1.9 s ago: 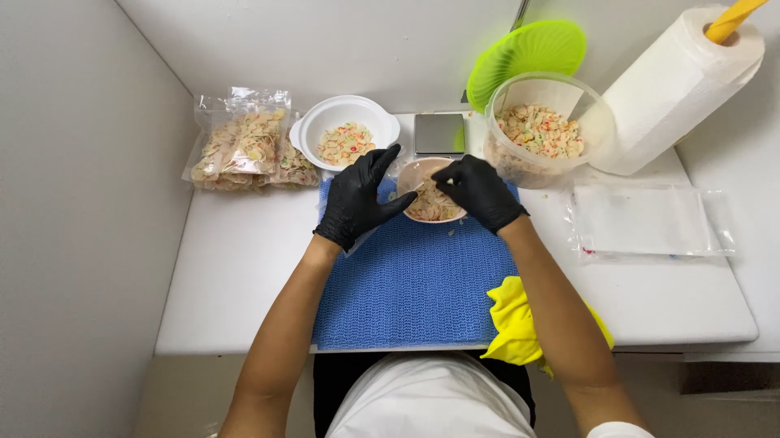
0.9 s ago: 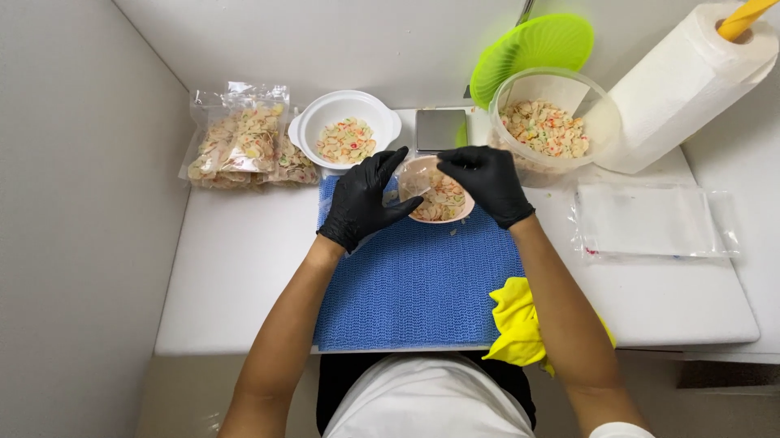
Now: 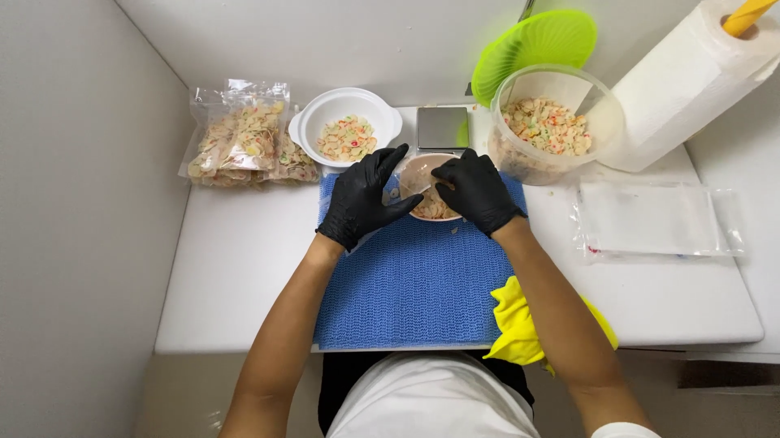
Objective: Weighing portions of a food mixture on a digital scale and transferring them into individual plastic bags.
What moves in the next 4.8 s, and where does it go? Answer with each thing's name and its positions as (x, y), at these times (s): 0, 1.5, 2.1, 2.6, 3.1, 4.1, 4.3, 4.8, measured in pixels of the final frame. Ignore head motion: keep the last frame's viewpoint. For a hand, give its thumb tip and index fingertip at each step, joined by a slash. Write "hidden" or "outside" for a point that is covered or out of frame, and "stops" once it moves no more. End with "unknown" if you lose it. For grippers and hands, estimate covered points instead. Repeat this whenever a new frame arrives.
right hand: (438, 187)/(434, 177) (434, 186)/(433, 169) (431, 158)/(434, 149) (431, 157)/(431, 149) (433, 186)/(433, 184) (438, 183)/(438, 180) (433, 167)/(433, 164) (437, 197)/(440, 193)

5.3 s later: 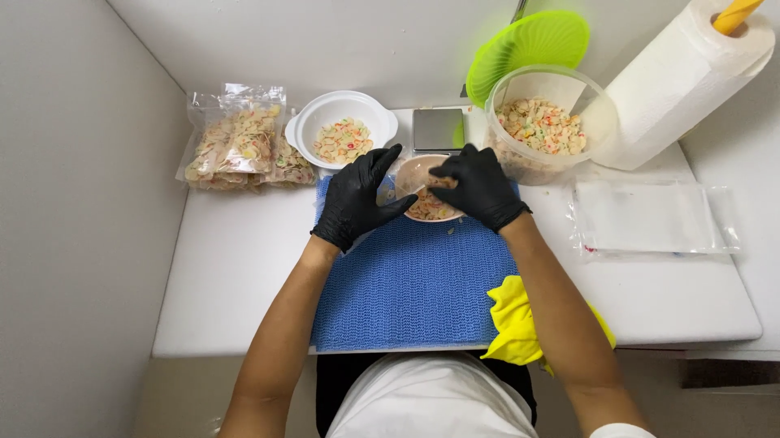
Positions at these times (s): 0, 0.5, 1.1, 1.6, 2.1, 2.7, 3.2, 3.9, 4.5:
right hand: (429, 185)/(432, 175) (424, 160)/(423, 152) (432, 157)/(433, 155) (425, 195)/(425, 189) (426, 156)/(430, 149) (430, 186)/(432, 183) (423, 161)/(426, 152) (431, 174)/(438, 173) (426, 193)/(429, 189)

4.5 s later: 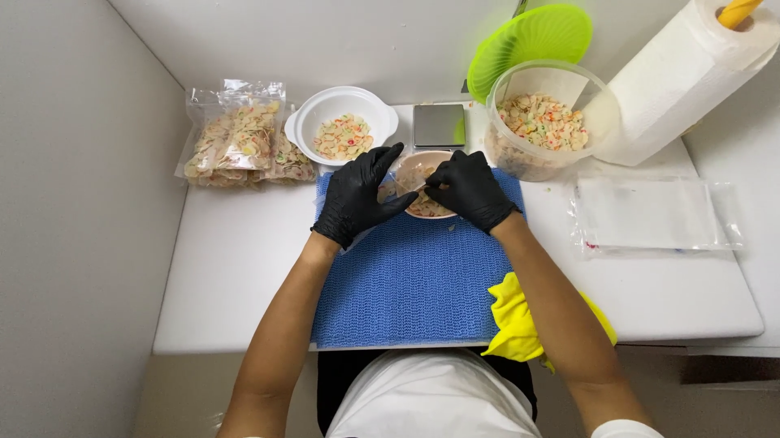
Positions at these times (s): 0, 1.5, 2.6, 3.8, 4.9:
right hand: (426, 190)/(430, 186) (431, 163)/(429, 155) (434, 183)/(430, 178) (431, 169)/(430, 161) (433, 172)/(432, 162)

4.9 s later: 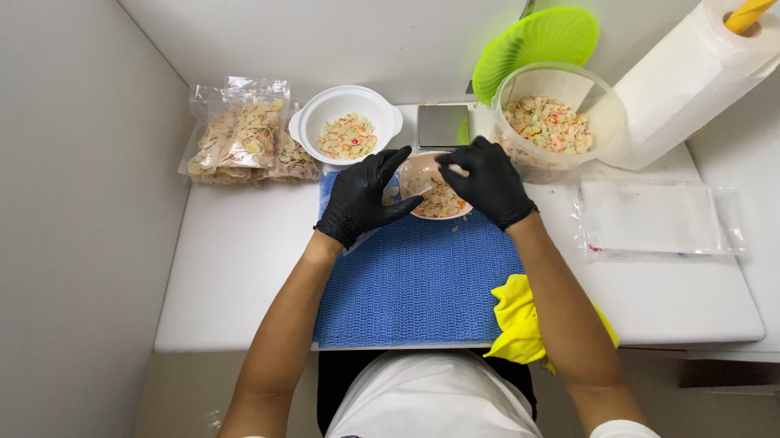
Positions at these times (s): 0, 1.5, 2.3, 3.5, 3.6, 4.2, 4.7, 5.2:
small clear plastic bag: (392, 192) (392, 192) (378, 186) (392, 192) (392, 192) (392, 192) (392, 193) (375, 184)
left hand: (419, 198)/(411, 147) (416, 195)/(408, 145) (406, 187)/(395, 136) (417, 195)/(410, 145) (417, 195)/(410, 145) (417, 195)/(409, 145) (416, 197)/(409, 146) (403, 189)/(387, 135)
right hand: (437, 173)/(437, 163) (440, 189)/(438, 188) (435, 182)/(435, 171) (427, 200)/(431, 196) (429, 194)/(430, 192) (432, 175)/(431, 167) (434, 184)/(435, 179) (437, 200)/(444, 186)

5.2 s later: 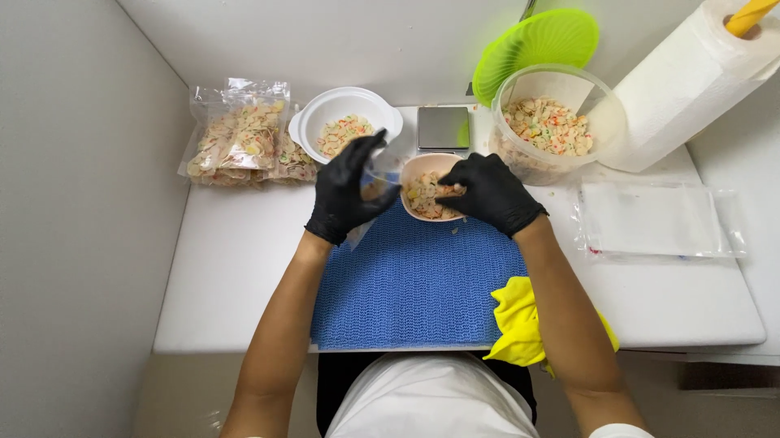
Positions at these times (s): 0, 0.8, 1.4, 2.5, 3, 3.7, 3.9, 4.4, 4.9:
small clear plastic bag: (375, 184) (393, 191) (392, 191) (395, 194) (394, 193) (394, 193) (394, 193) (395, 194) (388, 192)
left hand: (404, 189)/(388, 135) (418, 195)/(406, 141) (416, 196)/(409, 143) (418, 201)/(412, 144) (418, 197)/(411, 142) (419, 199)/(412, 144) (419, 199)/(412, 145) (422, 203)/(413, 148) (415, 194)/(408, 142)
right hand: (438, 200)/(444, 186) (437, 158)/(440, 149) (435, 198)/(437, 189) (428, 157)/(431, 146) (425, 197)/(431, 195) (445, 165)/(443, 156) (434, 200)/(438, 191) (437, 163)/(442, 158) (432, 210)/(437, 195)

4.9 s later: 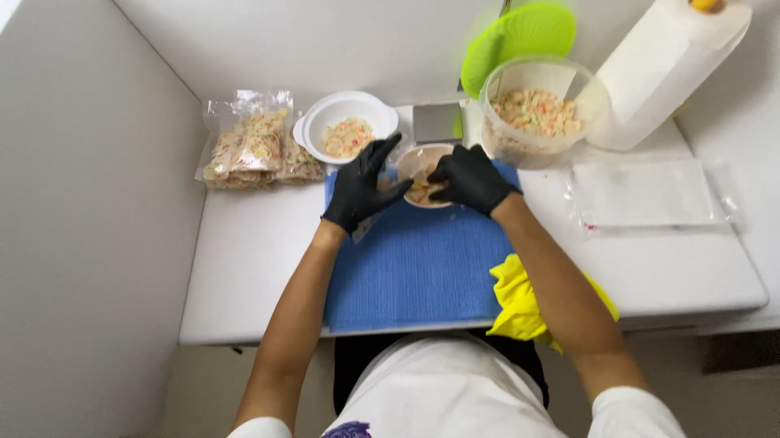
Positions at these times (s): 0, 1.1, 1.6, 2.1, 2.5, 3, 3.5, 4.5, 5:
right hand: (430, 200)/(434, 186) (431, 179)/(431, 173) (431, 163)/(433, 160) (439, 194)/(443, 180) (436, 161)/(433, 154) (438, 189)/(435, 179) (423, 150)/(421, 141) (429, 152)/(429, 149) (431, 175)/(428, 173)

